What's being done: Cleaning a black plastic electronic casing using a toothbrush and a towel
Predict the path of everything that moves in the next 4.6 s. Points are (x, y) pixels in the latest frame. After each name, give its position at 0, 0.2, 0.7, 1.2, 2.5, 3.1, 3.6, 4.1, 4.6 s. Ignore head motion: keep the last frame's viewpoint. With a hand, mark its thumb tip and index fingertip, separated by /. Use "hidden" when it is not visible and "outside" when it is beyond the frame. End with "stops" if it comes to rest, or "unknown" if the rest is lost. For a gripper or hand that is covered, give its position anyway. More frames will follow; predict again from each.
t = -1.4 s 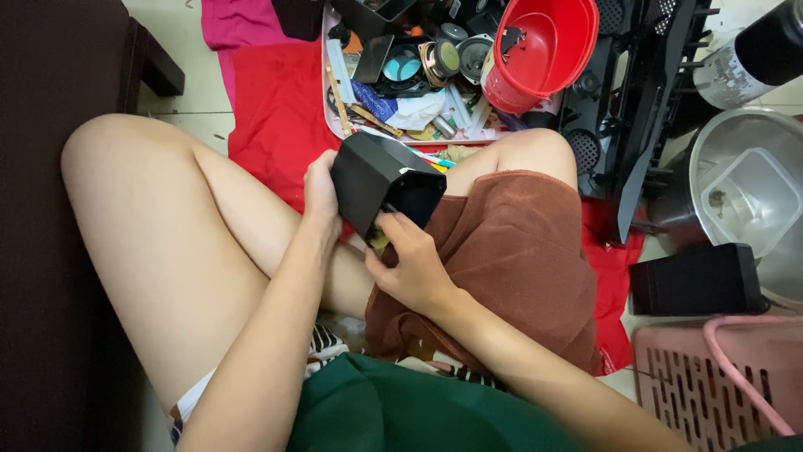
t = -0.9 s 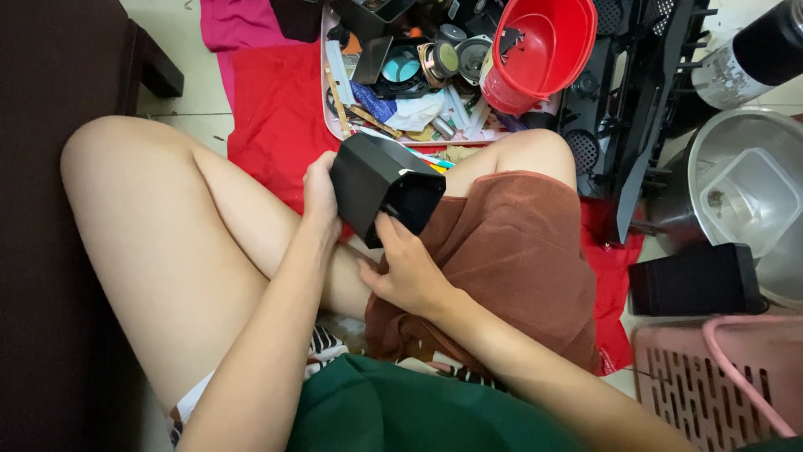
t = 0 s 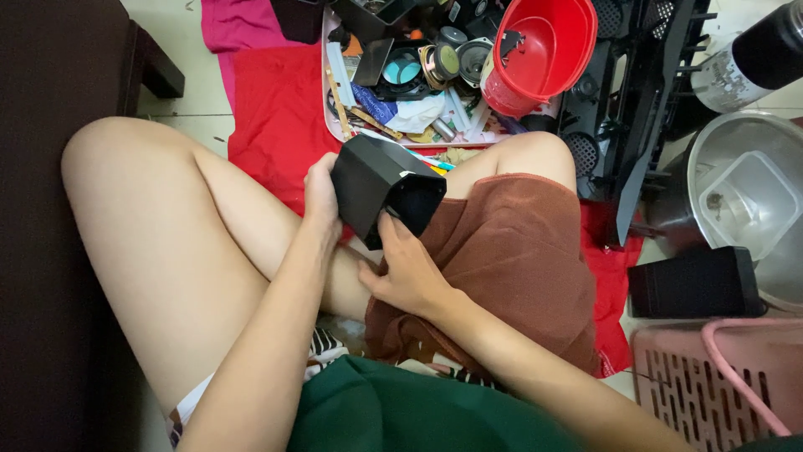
black plastic speaker casing: (385, 186) (385, 186) (385, 185) (385, 185) (387, 186) (387, 190) (395, 195) (398, 201) (401, 203)
left hand: (343, 161)/(340, 170) (343, 160)/(340, 168) (343, 158)/(341, 166) (343, 158)/(341, 167) (345, 156)/(342, 166) (346, 159)/(344, 167) (358, 161)/(363, 169) (366, 166)/(369, 175) (372, 165)/(375, 174)
right hand: (361, 261)/(373, 218) (360, 261)/(367, 221) (355, 260)/(366, 222) (361, 259)/(375, 215) (359, 261)/(375, 217) (359, 260)/(372, 225) (355, 268)/(376, 249) (364, 260)/(382, 255) (372, 259)/(387, 252)

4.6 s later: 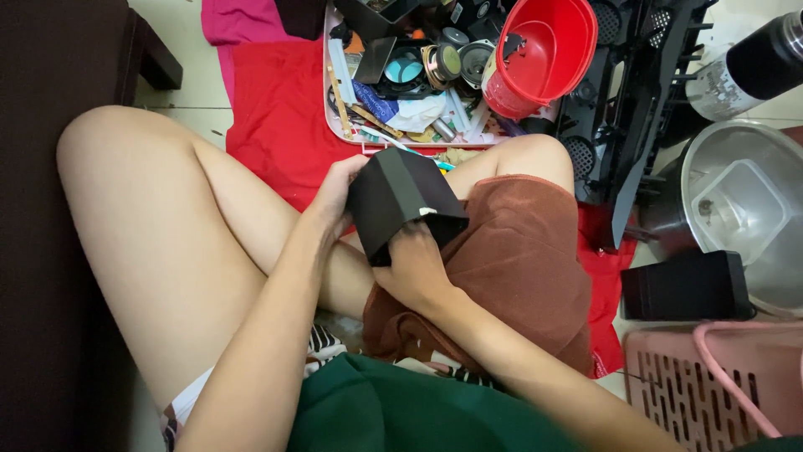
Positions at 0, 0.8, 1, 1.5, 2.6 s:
black plastic speaker casing: (404, 202) (381, 194) (379, 187) (380, 175) (378, 162)
left hand: (375, 163)/(378, 172) (362, 156)/(332, 136) (358, 148)/(332, 137) (374, 145)/(337, 135) (370, 150)/(337, 143)
right hand: (374, 258)/(389, 251) (393, 249)/(367, 218) (375, 245)/(365, 218) (366, 231)/(364, 210) (367, 218)/(372, 202)

